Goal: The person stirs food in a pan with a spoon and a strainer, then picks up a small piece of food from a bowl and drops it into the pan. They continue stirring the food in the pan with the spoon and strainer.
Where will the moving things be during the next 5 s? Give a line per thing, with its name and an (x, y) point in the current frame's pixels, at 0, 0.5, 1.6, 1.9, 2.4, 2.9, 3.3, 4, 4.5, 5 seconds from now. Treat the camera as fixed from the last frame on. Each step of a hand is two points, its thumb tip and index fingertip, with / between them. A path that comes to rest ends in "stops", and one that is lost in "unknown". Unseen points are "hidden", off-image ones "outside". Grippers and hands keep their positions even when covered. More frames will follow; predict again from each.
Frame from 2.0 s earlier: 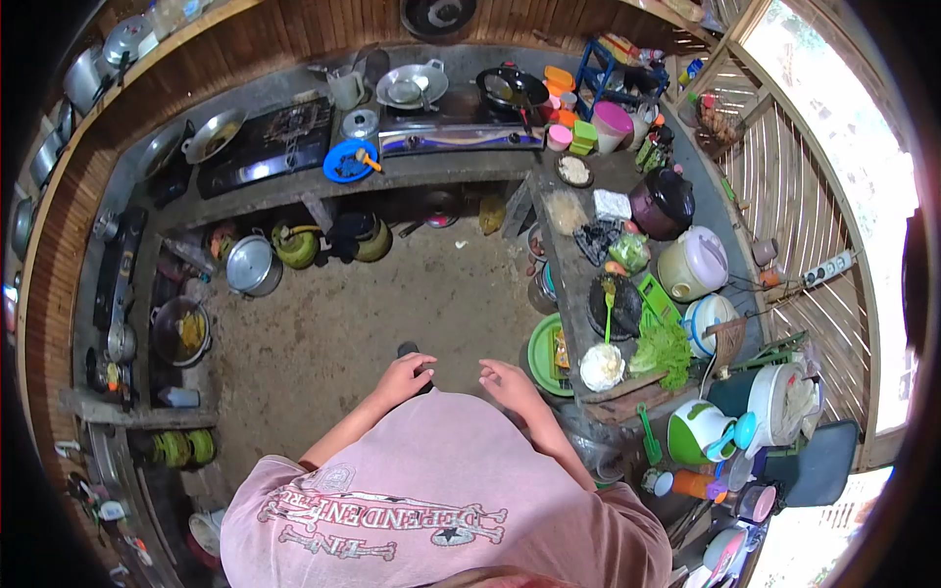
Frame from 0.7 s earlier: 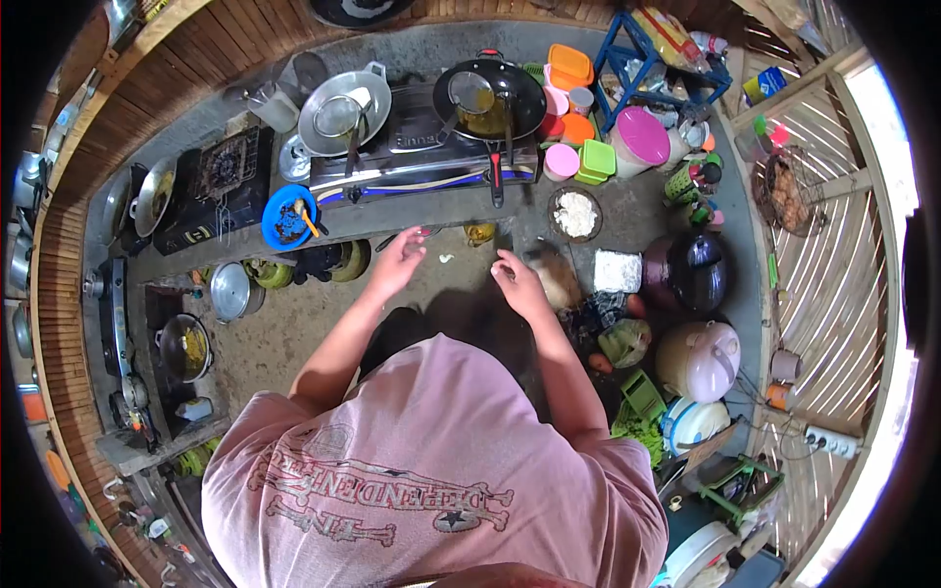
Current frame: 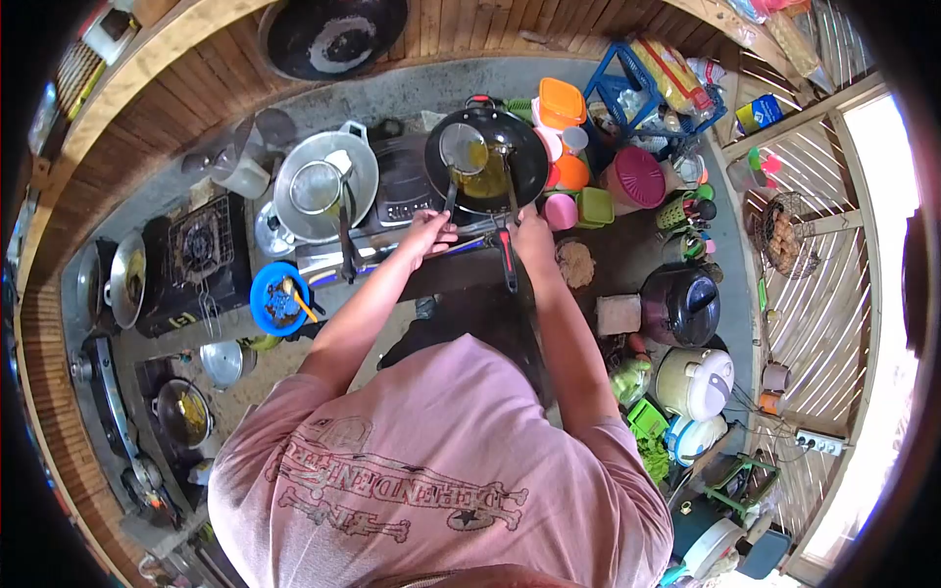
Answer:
metal mesh strainer with long handle: (460, 159) (457, 166) (460, 136) (450, 127) (451, 127) (447, 128) (451, 130) (443, 133) stops
metal cooking spoon with dark handle: (509, 182) (517, 189) (513, 163) (498, 182) (526, 168) (499, 177) (530, 166) (503, 181) (521, 176) (510, 157)
left hand: (447, 207)/(438, 212) (430, 216)/(434, 211) (408, 196)/(419, 195) (402, 190)/(414, 191) (404, 192)/(415, 192) stops
right hand: (510, 221)/(524, 210) (534, 229)/(538, 206) (531, 191)/(534, 182) (528, 209)/(528, 202) (545, 194)/(547, 191) (532, 208)/(527, 205) (551, 203)/(551, 192) (533, 213)/(528, 205) (543, 210)/(540, 198) (537, 202)/(533, 190)

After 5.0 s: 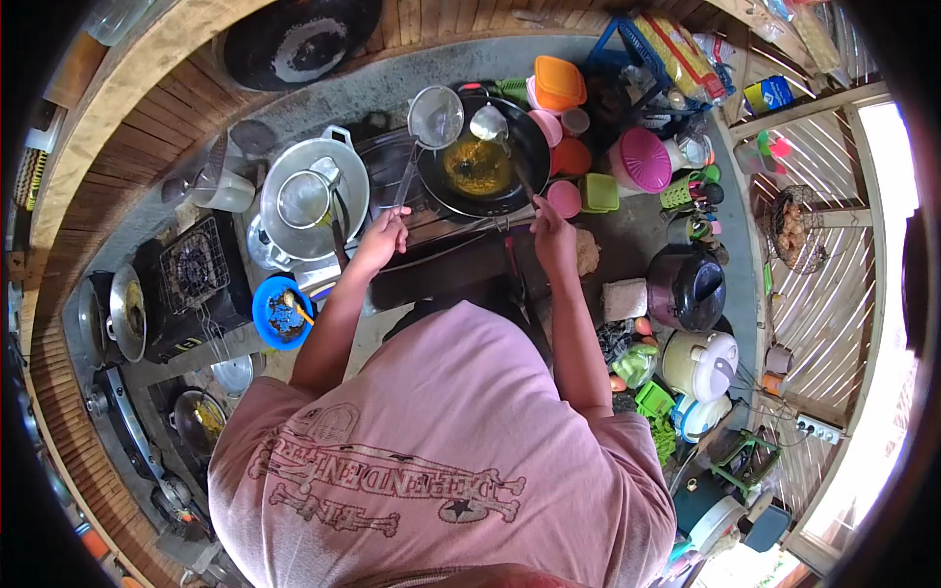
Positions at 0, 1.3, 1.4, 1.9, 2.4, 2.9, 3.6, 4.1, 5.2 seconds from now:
metal cooking spoon with dark handle: (509, 153) (506, 165) (511, 158) (519, 171) (515, 168) (496, 180) (516, 170) (516, 170) (506, 185)
right hand: (542, 209)/(537, 195) (542, 223)/(537, 211) (546, 223)/(541, 206) (546, 220)/(543, 204) (543, 218)/(540, 208) (531, 225)/(526, 215) (540, 218)/(535, 209) (541, 219)/(537, 210) (535, 223)/(531, 215)

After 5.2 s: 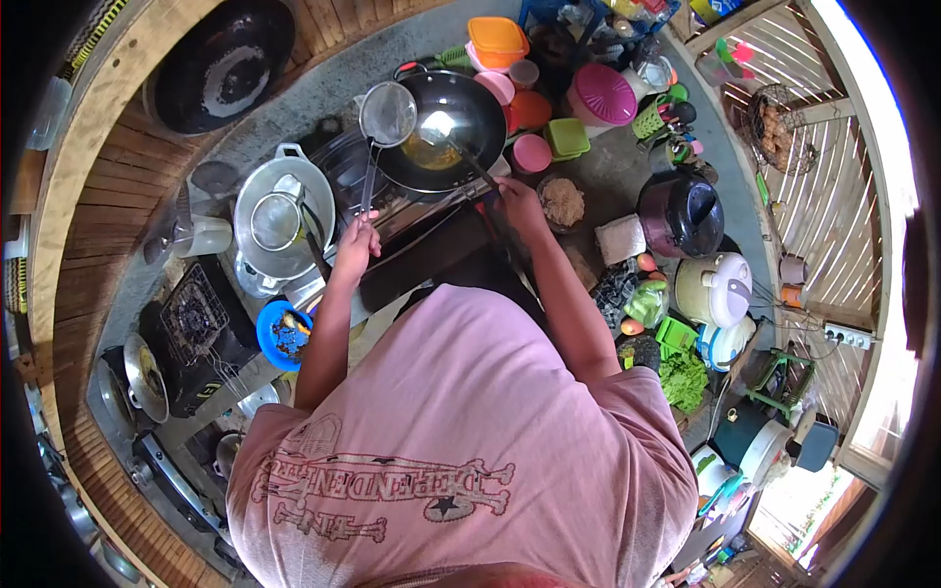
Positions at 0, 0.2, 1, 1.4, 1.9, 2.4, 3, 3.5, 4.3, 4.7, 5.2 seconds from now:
metal mesh strainer with long handle: (384, 125) (383, 126) (372, 129) (374, 128) (381, 137) (390, 145) (402, 142) (407, 137) stops
metal cooking spoon with dark handle: (463, 153) (476, 136) (467, 159) (489, 164) (487, 134) (489, 133) (473, 136) stops
left hand: (367, 217)/(377, 210) (366, 219)/(377, 211) (363, 226)/(373, 216) (374, 220)/(382, 212) (394, 230)/(398, 219) (406, 229)/(407, 222) (415, 214)/(417, 207) (419, 208)/(424, 202) (419, 219)/(411, 211) (437, 235)/(432, 224) (453, 211)/(448, 198)
right hand: (503, 183)/(497, 176) (509, 176)/(505, 166) (519, 201)/(504, 184) (536, 193)/(520, 180) (533, 164)/(524, 148) (540, 155)/(531, 144) (517, 159)/(511, 147) (503, 165)/(504, 151) (569, 197)/(567, 194) stops

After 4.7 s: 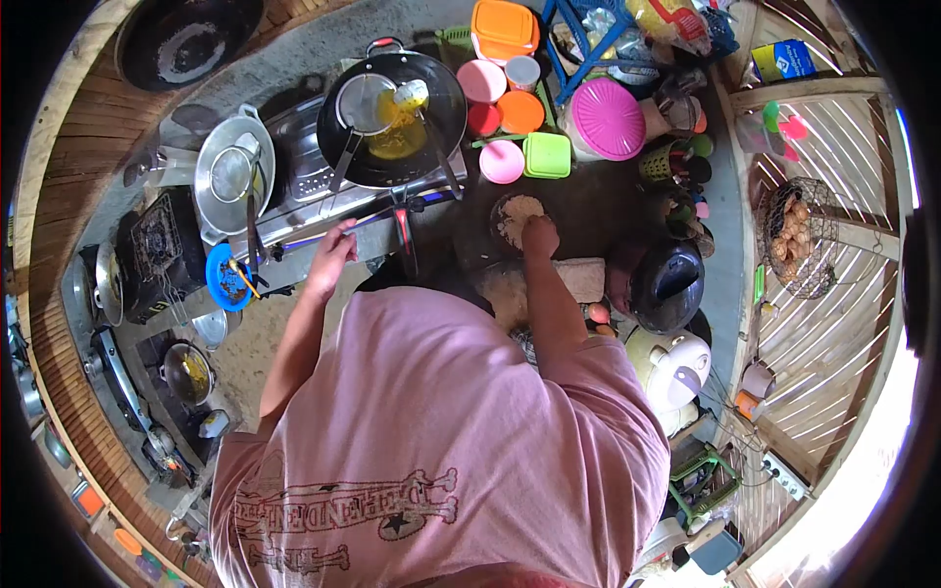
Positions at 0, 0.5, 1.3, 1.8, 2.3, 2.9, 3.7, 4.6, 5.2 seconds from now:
metal mesh strainer with long handle: (363, 113) (363, 113) (363, 113) (363, 113) (358, 118) (358, 120) (325, 119) stops
small pale piece of food: hidden hidden (506, 193) (389, 123) (362, 101) (362, 101) (371, 105) hidden hidden
left hand: (352, 232)/(355, 218) (368, 214)/(370, 198) (370, 202)/(368, 187) (336, 187)/(338, 181) (337, 187)/(346, 193) (343, 183)/(353, 188) (317, 202)/(325, 213) (317, 210)/(323, 220) (316, 212)/(317, 227)
right hand: (532, 219)/(531, 220) (535, 220)/(536, 223) (511, 179)/(510, 174) (396, 116)/(396, 110) (366, 93)/(365, 87) (368, 93)/(367, 89) (377, 104)/(382, 102) (455, 175)/(464, 167) (440, 173)/(447, 163)

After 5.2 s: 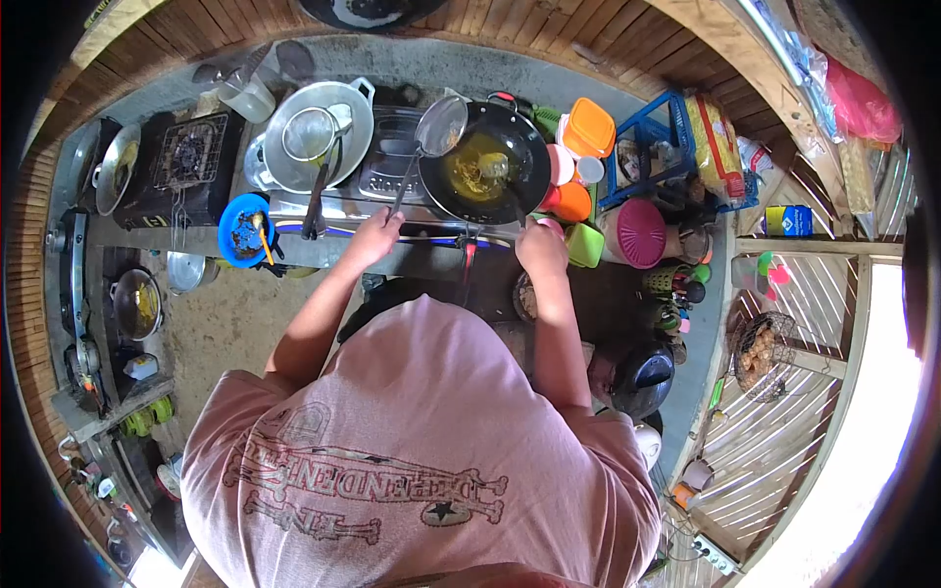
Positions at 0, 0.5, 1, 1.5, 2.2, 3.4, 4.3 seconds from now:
metal mesh strainer with long handle: (437, 135) (439, 140) (459, 141) (462, 139) (475, 148) (477, 173) (479, 172)
metal cooking spoon with dark handle: (507, 190) (501, 187) (507, 167) (519, 181) (548, 176) (531, 164) (520, 174)
left hand: (401, 212)/(393, 225) (400, 212)/(396, 224) (413, 212)/(410, 218) (410, 207)/(400, 212) stops
right hand: (524, 228)/(528, 223) (534, 228)/(533, 213) (535, 223)/(543, 203) (550, 246)/(552, 222) (553, 247)/(567, 226) (535, 241)/(545, 215) (533, 244)/(543, 218)

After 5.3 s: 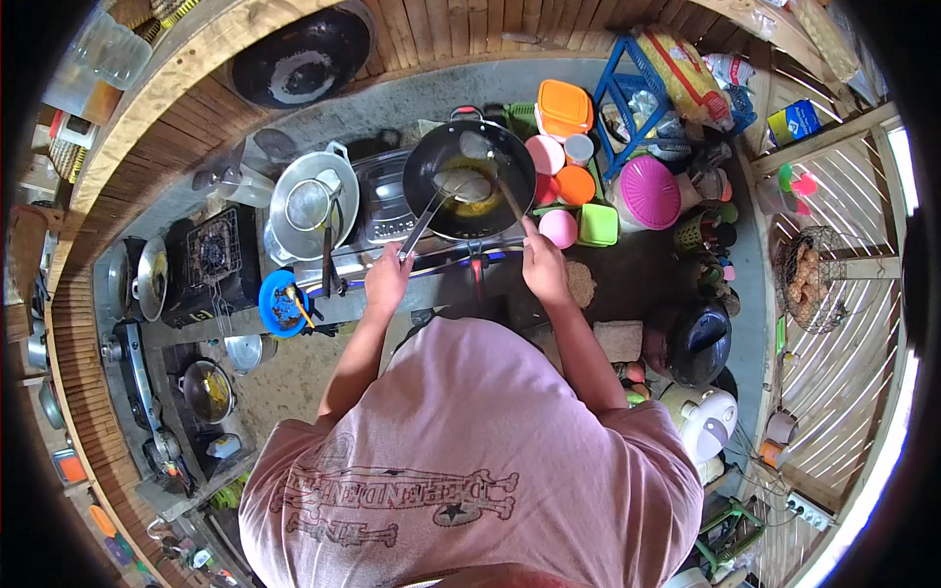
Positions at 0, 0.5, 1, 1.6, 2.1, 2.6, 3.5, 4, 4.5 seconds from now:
metal mesh strainer with long handle: (456, 188) (454, 187) (452, 187) (456, 187) (435, 164) (421, 162) (416, 168) stops
metal cooking spoon with dark handle: (496, 173) (496, 176) (496, 171) (500, 165) (521, 169) (505, 178) (526, 226) (507, 203) (507, 209)
left hand: (411, 252)/(397, 247) (411, 253)/(397, 248) (411, 252)/(396, 247) (413, 254)/(398, 247) (400, 244)/(394, 245) (395, 249)/(397, 256) stops
right hand: (528, 242)/(526, 214) (526, 243)/(524, 215) (528, 239)/(525, 216) (531, 236)/(528, 214) (548, 230)/(551, 208) (526, 213)/(525, 193) (556, 261)/(552, 240) (542, 246)/(537, 223) (537, 249)/(533, 229)

